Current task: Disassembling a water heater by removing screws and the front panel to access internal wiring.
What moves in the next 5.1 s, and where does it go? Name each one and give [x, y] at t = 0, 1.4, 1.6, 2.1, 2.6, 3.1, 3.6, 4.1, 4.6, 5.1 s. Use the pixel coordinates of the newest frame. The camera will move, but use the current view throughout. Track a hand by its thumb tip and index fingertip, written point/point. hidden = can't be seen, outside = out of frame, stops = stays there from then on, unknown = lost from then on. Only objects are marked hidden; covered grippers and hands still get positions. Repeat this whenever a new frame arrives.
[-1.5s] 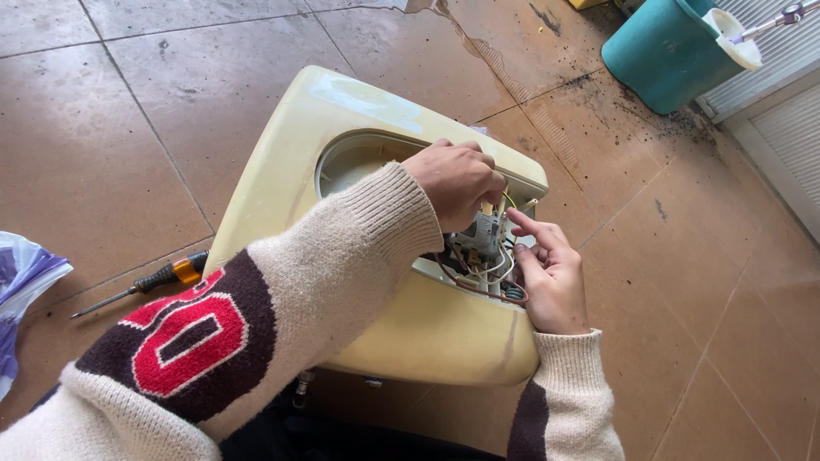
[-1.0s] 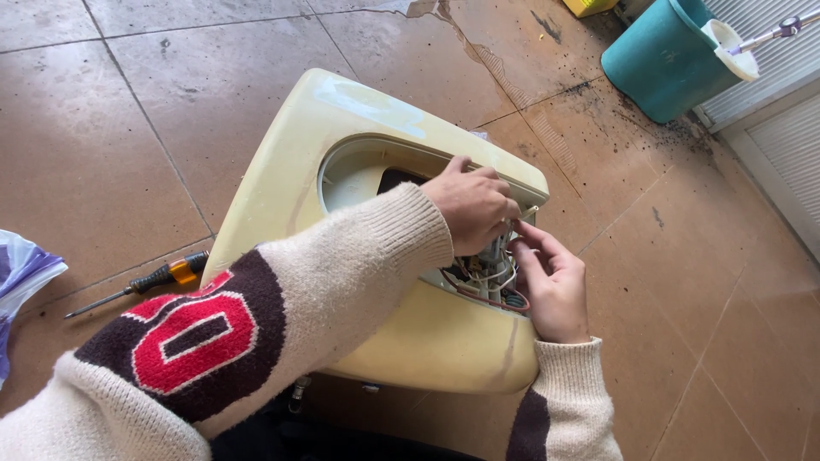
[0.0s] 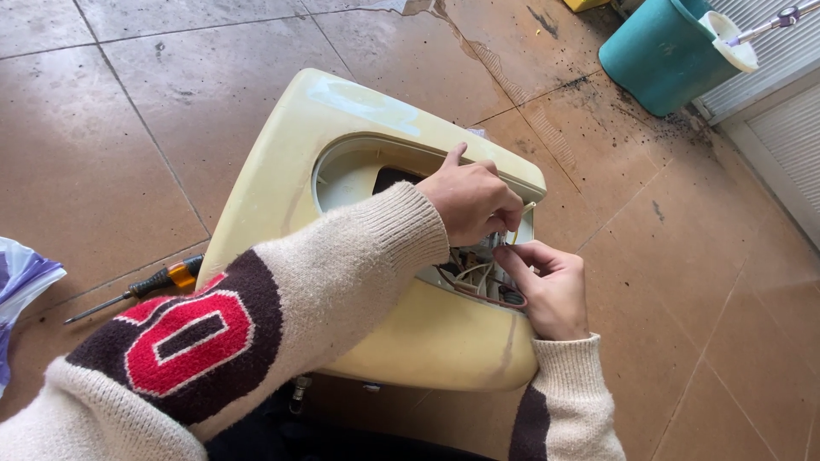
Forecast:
beige front panel with dial: hidden hidden hidden hidden hidden outside outside outside [467, 235] [470, 241]
left hand: [497, 227]/[506, 229] [487, 212]/[493, 224] [493, 188]/[505, 205] [492, 180]/[497, 191] [482, 163]/[489, 177] [468, 151]/[486, 164] unknown
right hand: [493, 254]/[492, 256] [519, 243]/[510, 230] [510, 243]/[496, 227] [498, 249]/[496, 244] [496, 238]/[495, 221] [491, 235]/[485, 228] unknown

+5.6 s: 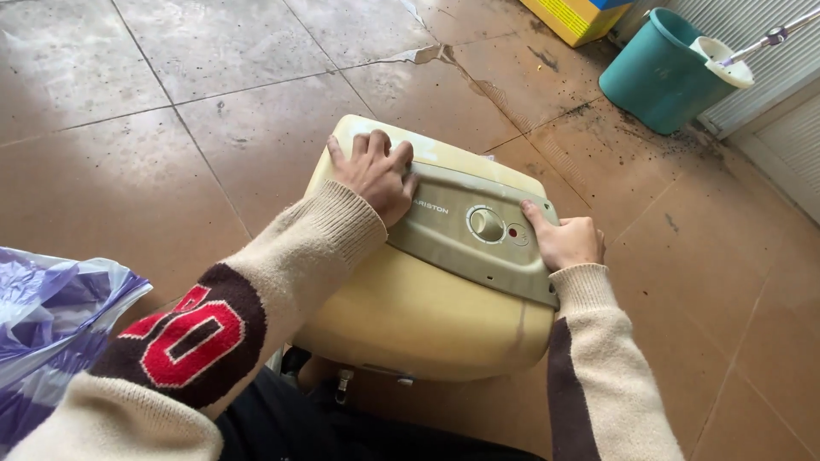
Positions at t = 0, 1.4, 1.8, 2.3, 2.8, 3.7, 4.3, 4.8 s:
beige front panel with dial: [470, 229] [470, 231] [478, 217] [501, 189] [549, 91] [353, 100] [362, 115] [373, 121]
left hand: [411, 173]/[400, 164] [440, 228]/[389, 134] [417, 204]/[359, 123] [431, 284]/[467, 151] [426, 162]/[460, 101] [360, 156]/[373, 138] [367, 150]/[374, 150] [367, 153]/[374, 146]
right hand: [521, 211]/[537, 240] [539, 236]/[542, 248] [548, 225]/[556, 234] [589, 225]/[608, 184] [517, 295]/[521, 275] [530, 295]/[523, 272] [520, 262]/[527, 266] [505, 269]/[531, 279]

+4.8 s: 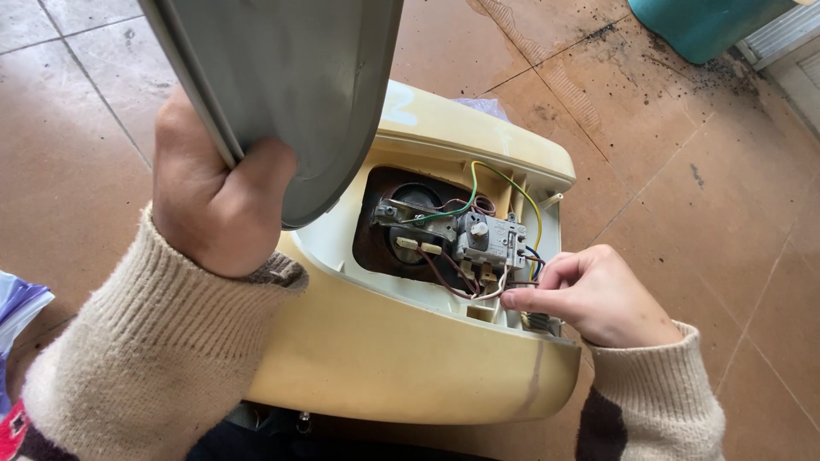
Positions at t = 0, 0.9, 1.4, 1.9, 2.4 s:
beige front panel with dial: [288, 90] [493, 224] [499, 231] [487, 233] [489, 236]
left hand: [275, 153]/[281, 146] [421, 257]/[496, 215] [462, 269]/[510, 235] [440, 269]/[488, 235] [420, 300]/[489, 231]
right hand: [509, 301]/[544, 317] [562, 342]/[549, 315] unknown

